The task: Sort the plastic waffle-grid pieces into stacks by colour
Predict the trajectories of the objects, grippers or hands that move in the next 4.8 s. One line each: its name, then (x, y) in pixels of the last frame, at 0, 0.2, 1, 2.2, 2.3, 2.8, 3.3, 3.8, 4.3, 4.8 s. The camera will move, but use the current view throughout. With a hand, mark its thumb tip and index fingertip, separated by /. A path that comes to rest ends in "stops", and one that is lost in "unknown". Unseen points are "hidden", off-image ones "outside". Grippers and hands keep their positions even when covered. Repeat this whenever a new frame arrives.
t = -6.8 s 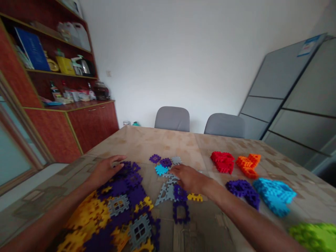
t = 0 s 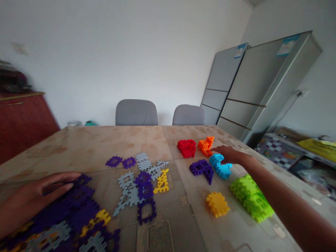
grey square window piece: (127, 181) (127, 181) (127, 181) (111, 190) (120, 205) (135, 249) stops
grey square window piece: (94, 245) (94, 245) (94, 245) (94, 245) (94, 245) (94, 245) (101, 244) (132, 218) (133, 243) (134, 238)
right hand: (222, 161)/(210, 151) (206, 161)/(198, 153) (139, 205)/(132, 196) (136, 202)/(135, 187) (138, 196)/(135, 185) (149, 186)/(143, 184) (144, 208)/(139, 209) (145, 237)/(135, 211) (138, 251)/(125, 233) (150, 233)/(152, 236)

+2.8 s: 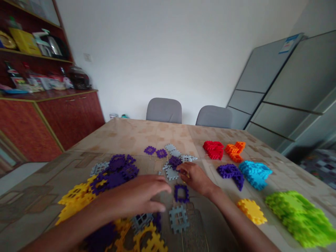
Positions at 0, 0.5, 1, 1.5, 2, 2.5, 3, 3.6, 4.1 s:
grey square window piece: (142, 220) (149, 210) (172, 198) (175, 217) (173, 214) (176, 215) (180, 218) stops
left hand: (163, 212)/(172, 199) (140, 219)/(154, 209) (167, 205)/(174, 199) (168, 224)/(168, 222) (164, 203)/(174, 189) (162, 224)/(185, 196) (155, 197)/(173, 183) (109, 213)/(125, 184) (108, 209)/(125, 193)
right hand: (181, 176)/(176, 174) (180, 193)/(176, 192) (183, 216)/(176, 193) (179, 225)/(169, 207) (186, 214)/(187, 218) (194, 213)/(195, 218) (192, 223)/(184, 205) (183, 242)/(177, 208) (190, 204)/(181, 199)

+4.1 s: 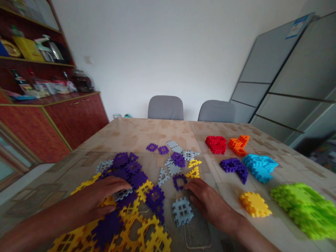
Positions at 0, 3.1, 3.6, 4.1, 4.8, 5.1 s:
grey square window piece: (123, 195) (183, 208) (183, 208) (183, 208) hidden hidden
grey square window piece: (104, 165) hidden (142, 177) (154, 190) (178, 197) (178, 203)
right hand: (192, 197)/(183, 194) (187, 235)/(181, 198) (184, 228)/(180, 199) (183, 222)/(179, 197) (185, 216)/(182, 188) (185, 224)/(179, 195)

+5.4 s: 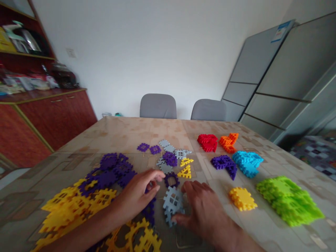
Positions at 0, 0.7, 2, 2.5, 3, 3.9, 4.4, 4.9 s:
grey square window piece: (173, 200) (173, 209) (175, 209) (173, 208) (173, 208) (173, 208) (173, 208) hidden
grey square window piece: (181, 153) (181, 153) (181, 153) (181, 153) (181, 153) (181, 154) (170, 177) (174, 209)
purple square waffle piece: (169, 157) (169, 157) (169, 157) (169, 157) (166, 149) (157, 159) stops
left hand: (157, 187)/(165, 180) (165, 229)/(172, 193) (166, 225)/(177, 192) (156, 202)/(157, 195) (148, 189)/(150, 187) (153, 191)/(158, 186) (149, 182)/(154, 179) (163, 210)/(169, 183)
right hand: (175, 221)/(181, 198) (188, 227)/(181, 203) (187, 204)/(186, 213) (187, 188)/(179, 190) (171, 161)/(165, 163) (180, 156)/(181, 151) (178, 185)/(172, 168) (190, 182)/(182, 173)

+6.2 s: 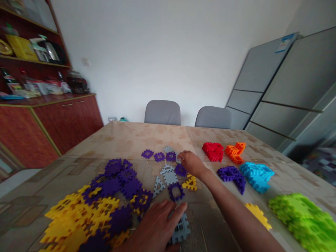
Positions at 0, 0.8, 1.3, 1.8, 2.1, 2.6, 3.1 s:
grey square window piece: (180, 158) (184, 159) (176, 226) (173, 227) stops
left hand: (172, 250)/(186, 207) outside/(184, 208) (150, 229)/(164, 194) (141, 226)/(153, 218) (152, 239)/(157, 244) (156, 234)/(153, 243) (162, 238)/outside
right hand: (177, 162)/(177, 160) (181, 158)/(181, 155) (185, 226)/(176, 200) outside/(169, 217) outside/(171, 220) outside/(170, 218) outside/(172, 220)

